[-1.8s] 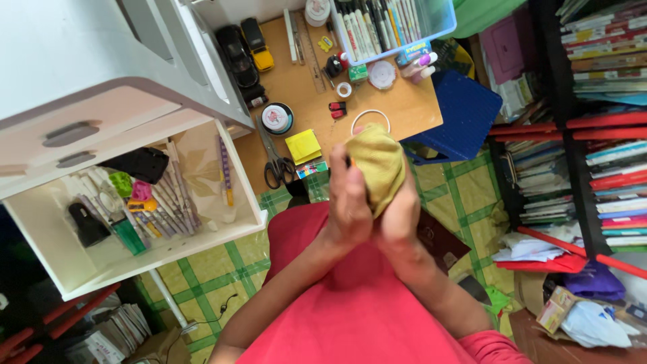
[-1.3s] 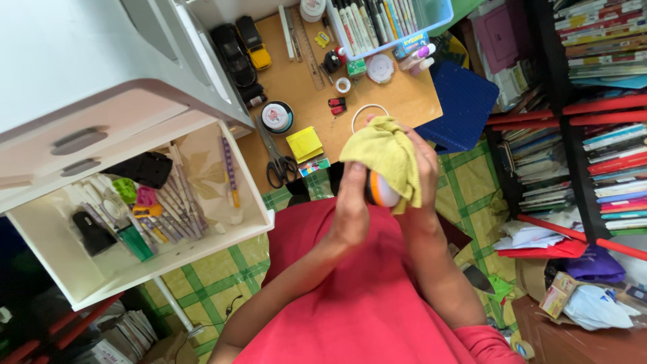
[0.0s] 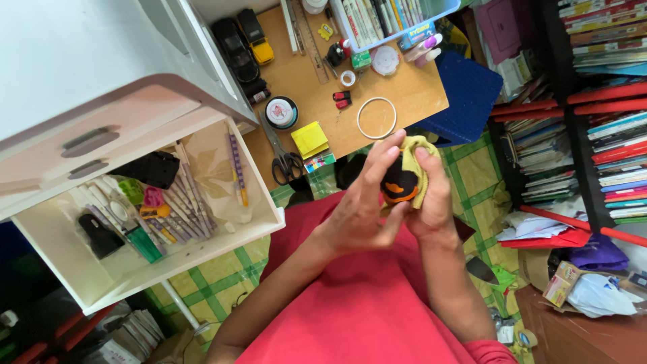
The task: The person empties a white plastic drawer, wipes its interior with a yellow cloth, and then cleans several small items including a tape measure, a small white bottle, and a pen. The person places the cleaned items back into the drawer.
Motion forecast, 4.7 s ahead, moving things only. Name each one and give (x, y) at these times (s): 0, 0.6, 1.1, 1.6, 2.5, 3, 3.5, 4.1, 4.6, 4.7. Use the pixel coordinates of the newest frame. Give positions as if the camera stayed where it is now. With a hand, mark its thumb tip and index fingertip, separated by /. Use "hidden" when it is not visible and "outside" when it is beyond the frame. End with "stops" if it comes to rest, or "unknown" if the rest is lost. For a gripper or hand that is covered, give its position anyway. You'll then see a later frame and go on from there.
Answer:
yellow cloth: (416, 165) (423, 137) (409, 129) (402, 103) (373, 129) (372, 116) (378, 120) (364, 149) (366, 119) (375, 111)
round white-domed lamp with orange and black base: (400, 184) (391, 161) (402, 158) (413, 154) (383, 152) (376, 139) (379, 143) (381, 141) stops
left hand: (409, 200)/(394, 147) (372, 136)/(385, 134) (358, 128)/(386, 116) (365, 131)/(393, 121) (362, 146)/(365, 141) (355, 146)/(360, 134) (354, 139)/(363, 143) (342, 159)/(348, 147) (378, 141)/(368, 134) (384, 138)/(367, 133)
right hand: (425, 147)/(398, 140) (401, 133)/(412, 130) (390, 137)/(394, 128) (398, 95)/(390, 114) (378, 135)/(382, 130) (378, 121)/(372, 121) (379, 149)/(372, 120) (381, 157)/(364, 140) (378, 120)/(371, 113) (386, 112)/(378, 102)

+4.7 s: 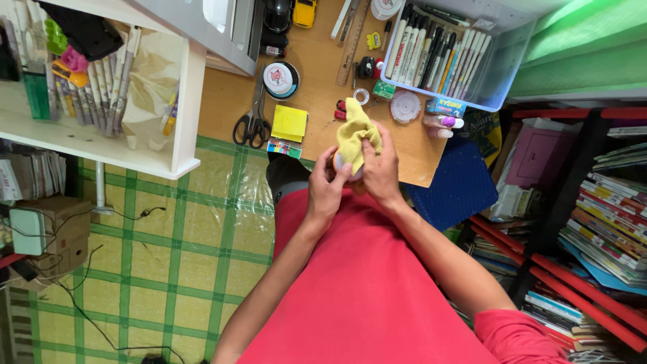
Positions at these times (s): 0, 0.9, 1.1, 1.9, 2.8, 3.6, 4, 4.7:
yellow cloth: (356, 134) (369, 176) (372, 181) (383, 161) (383, 164) (367, 126) (332, 167) (258, 169)
round white-domed lamp with orange and black base: (344, 165) (347, 165) (352, 167) (363, 144) (372, 126) (365, 125) stops
thin white ring: (366, 145) (366, 145) (366, 145) (379, 130) (365, 128) stops
left hand: (347, 165)/(339, 149) (345, 162)/(341, 153) (351, 164)/(347, 153) (365, 143)/(354, 130) (370, 125)/(360, 118) (303, 173)/(301, 169) (233, 188)/(237, 188) (17, 106)/(1, 79)
right hand: (365, 143)/(365, 128) (350, 175)/(358, 175) (361, 179)/(376, 187) (378, 164)/(393, 122) (377, 163)/(394, 137) (356, 134)/(366, 108) (343, 153)/(335, 146) (239, 159)/(246, 159)

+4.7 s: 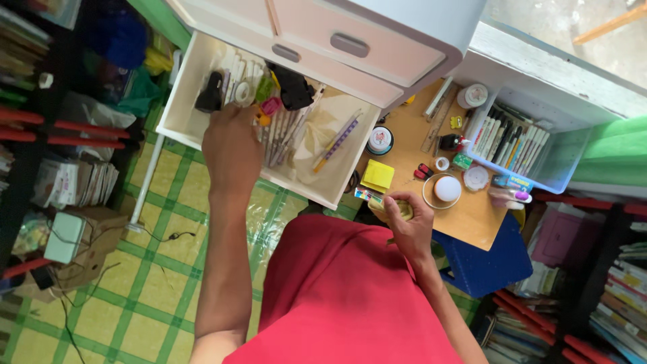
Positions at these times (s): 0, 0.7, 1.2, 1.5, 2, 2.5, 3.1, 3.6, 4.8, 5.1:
yellow cloth: (400, 209) (380, 209) (363, 215) (348, 197) (376, 206) (389, 196) (455, 208) (483, 202) (510, 222) (517, 216)
small orange sharpener: (263, 119) (278, 125) (291, 131) hidden hidden hidden (425, 192) hidden (491, 213) (465, 171)
left hand: (254, 131)/(256, 111) (261, 109)/(258, 100) (293, 144)/(285, 127) (341, 194)/(351, 181) (366, 214)/(377, 195) (382, 215)/(384, 197) (427, 196)/(436, 191) (457, 199)/(464, 201) (503, 223)/(503, 204) (472, 176)/(470, 162)
right hand: (387, 199)/(387, 200) (388, 197)/(387, 198) (385, 202)/(380, 192) (350, 200)/(363, 169) (376, 202)/(383, 187) (393, 194)/(391, 193) (447, 205)/(454, 196) (477, 212)/(489, 189) (512, 204)/(499, 210) (514, 202)/(508, 196)

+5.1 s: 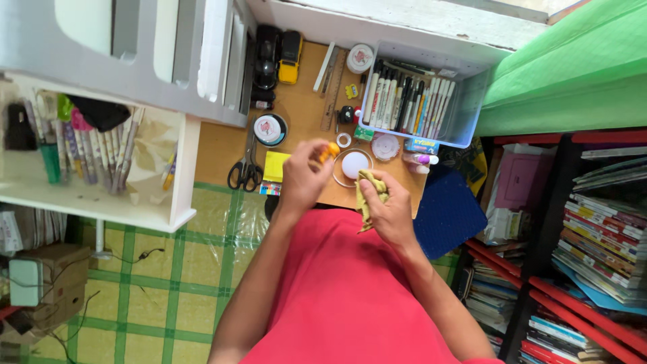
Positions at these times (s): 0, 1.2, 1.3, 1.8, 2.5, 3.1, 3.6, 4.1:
yellow cloth: (369, 196) (348, 179) (323, 181) (229, 217) (208, 205) (165, 202) (173, 230) (160, 234)
small orange sharpener: (329, 152) (342, 75) stops
white pen: hidden hidden hidden hidden (131, 129) (149, 188) (168, 211) (150, 229)
left hand: (330, 159)/(326, 143) (305, 174)/(303, 167) (263, 199)/(258, 194) (82, 209)/(74, 198) (117, 166)/(117, 159) (108, 217)/(116, 208) (133, 232)/(147, 239) (136, 233)/(152, 236)
right hand: (362, 183)/(361, 175) (338, 172)/(339, 164) (313, 177)/(314, 167) (217, 214)/(219, 200) (198, 196)/(205, 185) (175, 199)/(176, 175) (182, 211)/(185, 196) (162, 216)/(163, 214)

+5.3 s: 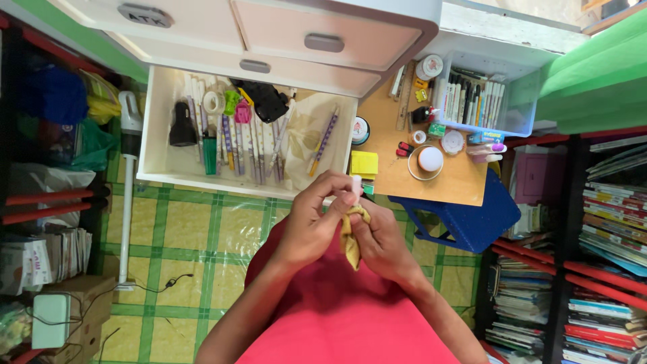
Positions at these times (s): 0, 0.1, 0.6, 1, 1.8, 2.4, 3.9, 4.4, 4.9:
yellow cloth: (353, 231) (352, 233) (326, 250) (329, 252) (365, 240) (436, 217) (483, 167) (494, 124) (511, 116)
white pen: (356, 192) (349, 199) (304, 202) (299, 198) (336, 190) (414, 173) (465, 147) hidden hidden
left hand: (352, 196)/(355, 190) (347, 201)/(352, 193) (300, 195)/(299, 181) (288, 187)/(292, 171) (332, 181)/(330, 169) (418, 158)/(415, 147) (471, 150)/(462, 146) (449, 148)/(442, 145) (422, 165)/(415, 161)
right hand: (350, 211)/(344, 213) (346, 212)/(343, 221) (319, 234)/(326, 244) (320, 234)/(326, 246) (357, 216)/(357, 234) (426, 200)/(427, 209) (479, 163)/(474, 159) (506, 106)/(509, 106) (511, 106)/(518, 105)

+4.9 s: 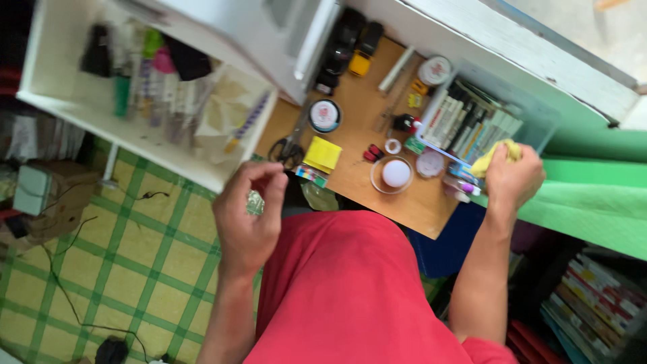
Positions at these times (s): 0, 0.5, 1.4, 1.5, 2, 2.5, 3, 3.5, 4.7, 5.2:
yellow cloth: (495, 157) (340, 177) (257, 179) (257, 182) (245, 154) (219, 177) (221, 202) (286, 225) (434, 221) (510, 162)
white pen: hidden hidden (217, 93) (226, 117) (233, 133) (241, 151) (218, 155) (297, 177) (412, 185) (540, 125)
left hand: (282, 176)/(277, 168) (204, 127)/(192, 122) (201, 115)/(198, 113) (203, 130)/(204, 127) (203, 171)/(212, 166) (204, 159)/(216, 165) (217, 165)/(221, 151) (293, 176)/(305, 153) (419, 186)/(417, 176) (383, 186)/(386, 181)
right hand: (499, 145)/(509, 147) (335, 164)/(343, 156) (259, 162)/(271, 153) (264, 160)/(276, 151) (254, 159)/(242, 140) (229, 171)/(223, 162) (223, 196)/(227, 199) (290, 219)/(296, 216) (416, 209)/(419, 196) (528, 140)/(540, 143)

